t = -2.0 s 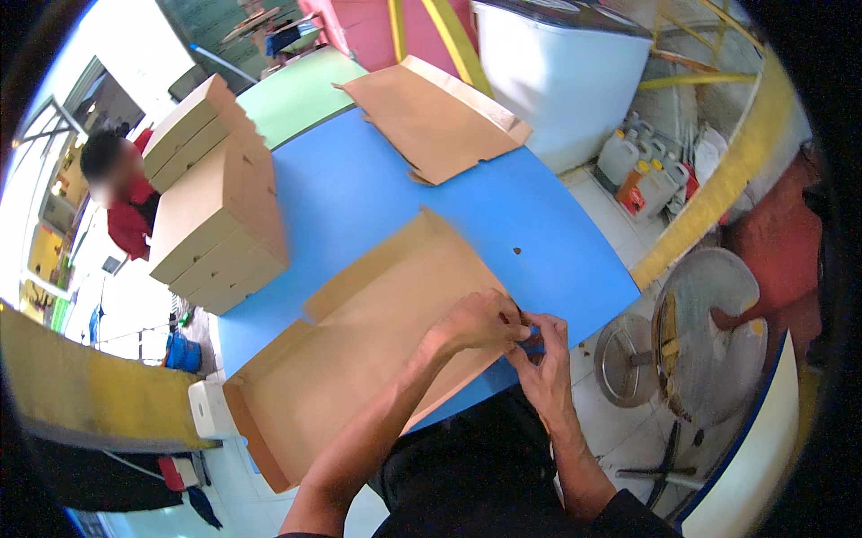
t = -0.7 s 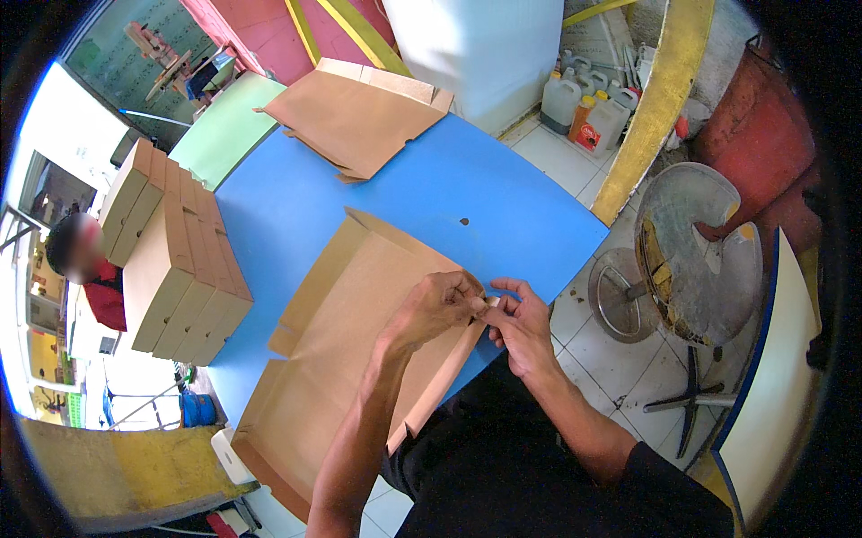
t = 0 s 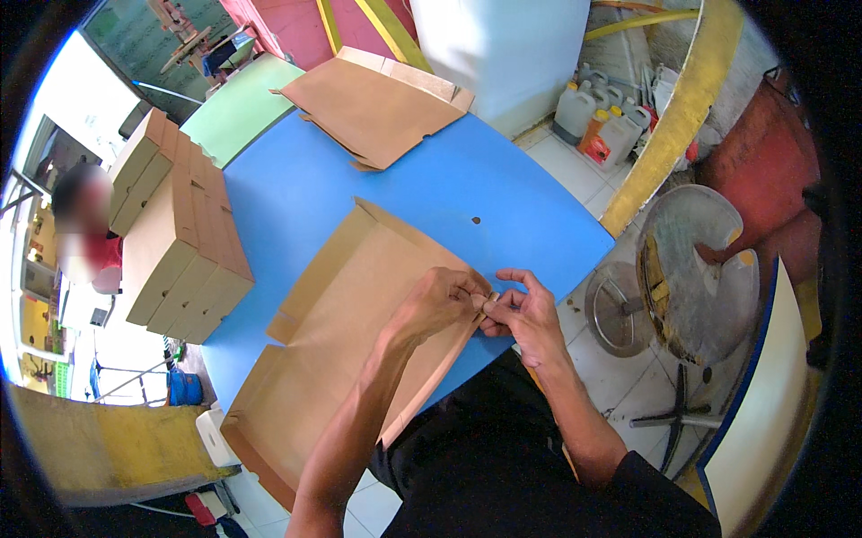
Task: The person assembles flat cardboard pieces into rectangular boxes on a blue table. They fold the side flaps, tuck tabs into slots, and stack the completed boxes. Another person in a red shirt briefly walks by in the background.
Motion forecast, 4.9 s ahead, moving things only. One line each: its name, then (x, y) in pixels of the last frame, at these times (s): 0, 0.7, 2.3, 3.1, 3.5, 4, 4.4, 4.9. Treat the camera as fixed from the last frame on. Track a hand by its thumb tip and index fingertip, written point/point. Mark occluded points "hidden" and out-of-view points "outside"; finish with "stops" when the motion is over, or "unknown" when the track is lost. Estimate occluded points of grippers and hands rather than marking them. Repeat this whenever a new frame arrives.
brown cardboard box with hinged lid: (337, 363) (375, 392) (365, 225) (371, 240) (370, 235) (369, 236) (370, 239) (384, 271)
left hand: (478, 303)/(481, 298) (537, 407)/(538, 401) (439, 376)/(437, 382) (446, 360)/(430, 369) (443, 356)/(432, 365) (447, 352)/(440, 355) (452, 360)/(447, 356) (369, 357)/(331, 333)
right hand: (483, 302)/(497, 277) (468, 281)/(460, 235) (471, 297)/(473, 288) (452, 360)/(457, 335) (450, 355)/(458, 323) (448, 352)/(457, 321) (460, 349)/(463, 317) (493, 369)/(490, 322)

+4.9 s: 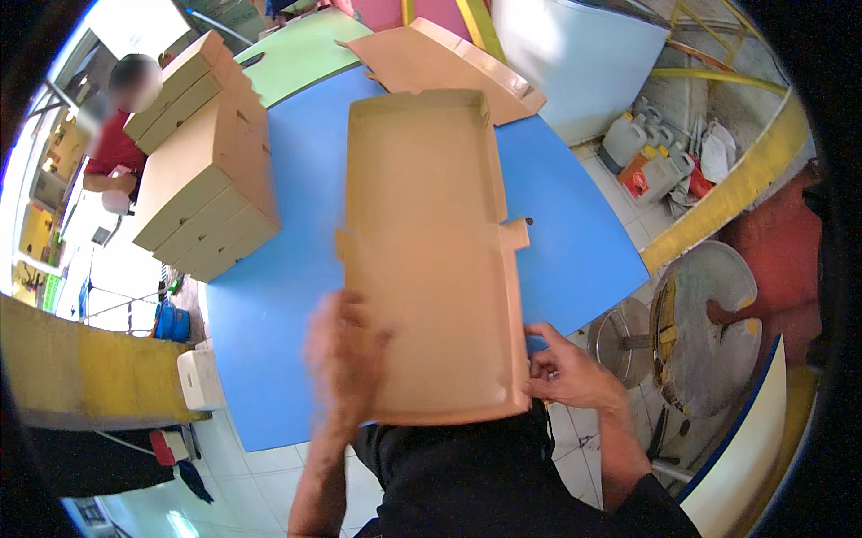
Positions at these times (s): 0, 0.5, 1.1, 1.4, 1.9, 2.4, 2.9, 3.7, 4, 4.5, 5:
brown cardboard box with hinged lid: (428, 249) (404, 304) (401, 302) (398, 307) (404, 313) (404, 307) (345, 248) (328, 249) (339, 246) (330, 247) (323, 260)
left hand: (394, 334)/(361, 300) (344, 352)/(329, 325) (334, 322)/(320, 319) (336, 311)/(333, 322) (345, 344)/(336, 331) (353, 369)/(332, 337) (332, 320)/(314, 306) (400, 222)/(402, 221) (400, 219)/(404, 221) (410, 227)/(415, 233) (397, 250)/(403, 257)
right hand: (516, 372)/(522, 325) (467, 306)/(477, 266) (470, 274)/(480, 262) (459, 252)/(477, 229) (453, 252)/(463, 253) (470, 285)/(464, 269) (402, 232)/(401, 225) (404, 233)/(400, 216) (405, 226)/(405, 219) (408, 227)/(397, 220) (410, 239)/(399, 226)

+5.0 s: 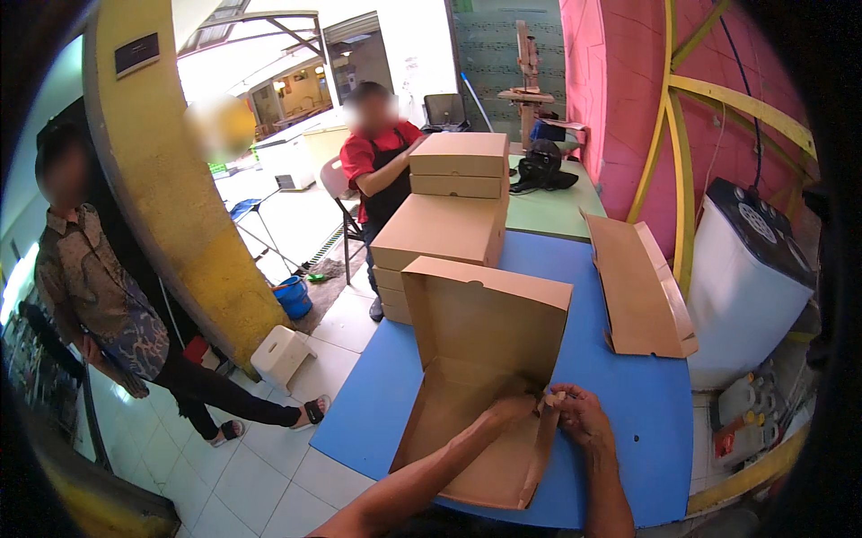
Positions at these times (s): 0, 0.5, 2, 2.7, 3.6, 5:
brown cardboard box with hinged lid: (482, 374) (482, 382) (544, 395) (557, 390) (567, 391) (562, 397)
left hand: (535, 404)/(533, 412) (536, 402)/(536, 403) (488, 393)/(481, 381) (498, 420)/(494, 389) (497, 409)/(490, 395) (493, 405)/(485, 393)
right hand: (555, 403)/(553, 389) (547, 402)/(547, 389) (607, 416)/(605, 407) (486, 404)/(492, 407) (501, 414)/(503, 398) (514, 412)/(504, 405)

